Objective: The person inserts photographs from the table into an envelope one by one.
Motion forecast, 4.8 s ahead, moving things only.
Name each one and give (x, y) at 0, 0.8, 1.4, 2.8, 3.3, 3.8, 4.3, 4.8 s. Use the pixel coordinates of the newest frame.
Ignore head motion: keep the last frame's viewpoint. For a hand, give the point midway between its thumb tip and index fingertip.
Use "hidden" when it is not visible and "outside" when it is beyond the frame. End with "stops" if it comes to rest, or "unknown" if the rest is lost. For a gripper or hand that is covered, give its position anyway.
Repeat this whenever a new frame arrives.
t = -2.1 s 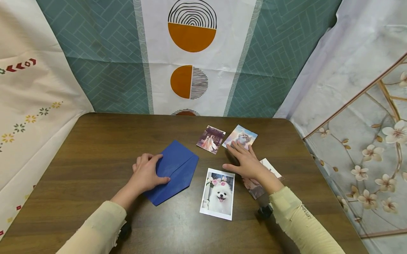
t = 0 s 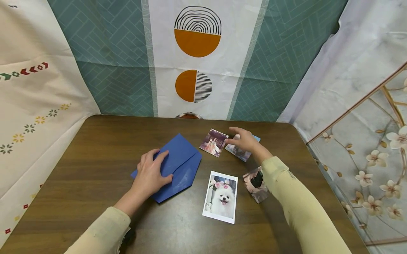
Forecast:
blue envelope: (172, 168) (169, 168) (169, 168) (170, 163) (169, 159) (169, 155) (169, 153) (170, 152)
purple photo of figures in robes: (214, 143) (214, 143) (214, 142) (212, 136) (213, 137) (200, 155) (195, 159) (191, 155)
left hand: (168, 164) (166, 164) (166, 164) (167, 160) (166, 156) (167, 152) stops
right hand: (226, 134) (223, 136) (223, 136) (222, 129) (225, 129) (210, 144) (204, 147) (201, 144)

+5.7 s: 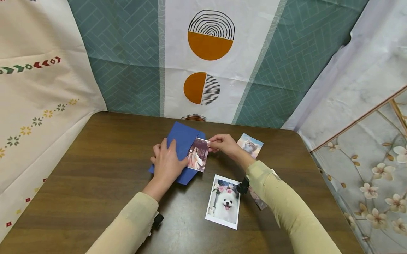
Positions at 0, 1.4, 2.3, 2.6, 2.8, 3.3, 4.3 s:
purple photo of figures in robes: (198, 155) (197, 151) (195, 150) (195, 149) (194, 149) (193, 148) hidden
right hand: (206, 144) (201, 139) (199, 138) (198, 138) stops

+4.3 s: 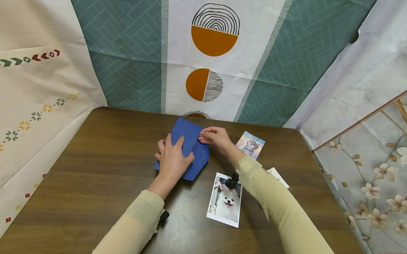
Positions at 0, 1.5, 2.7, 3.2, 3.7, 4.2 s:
photo of a white dog: (225, 200) (225, 200) (225, 200) (225, 200) (225, 198) (222, 191)
right hand: (199, 133) (202, 133) (227, 161) (231, 180) (228, 185) (223, 179)

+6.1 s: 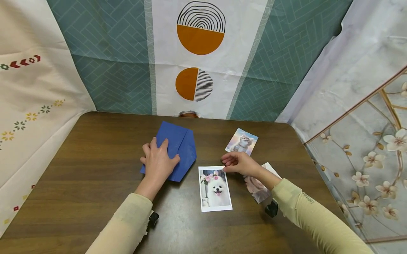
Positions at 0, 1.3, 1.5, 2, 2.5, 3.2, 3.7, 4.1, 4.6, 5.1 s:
photo of a white dog: (215, 188) (214, 194) (214, 192) (209, 174) (204, 164) (199, 165) (194, 158) (191, 156) stops
right hand: (221, 165) (218, 172) (217, 169) (219, 156) (216, 146) (205, 145) (202, 140) (197, 139) (193, 139) (193, 139)

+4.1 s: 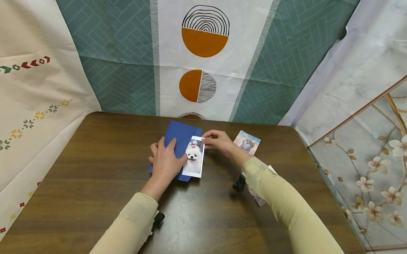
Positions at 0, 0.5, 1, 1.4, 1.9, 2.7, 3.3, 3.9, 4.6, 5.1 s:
photo of a white dog: (193, 157) (192, 156) (191, 157) (190, 154) (190, 151) (189, 150) (182, 150) stops
left hand: (179, 146) (178, 147) (179, 147) (180, 147) (181, 146) (179, 146) (173, 146) stops
right hand: (200, 140) (196, 140) (196, 140) (193, 138) (192, 136) (191, 138) (212, 137) (244, 133) (254, 135) (256, 138)

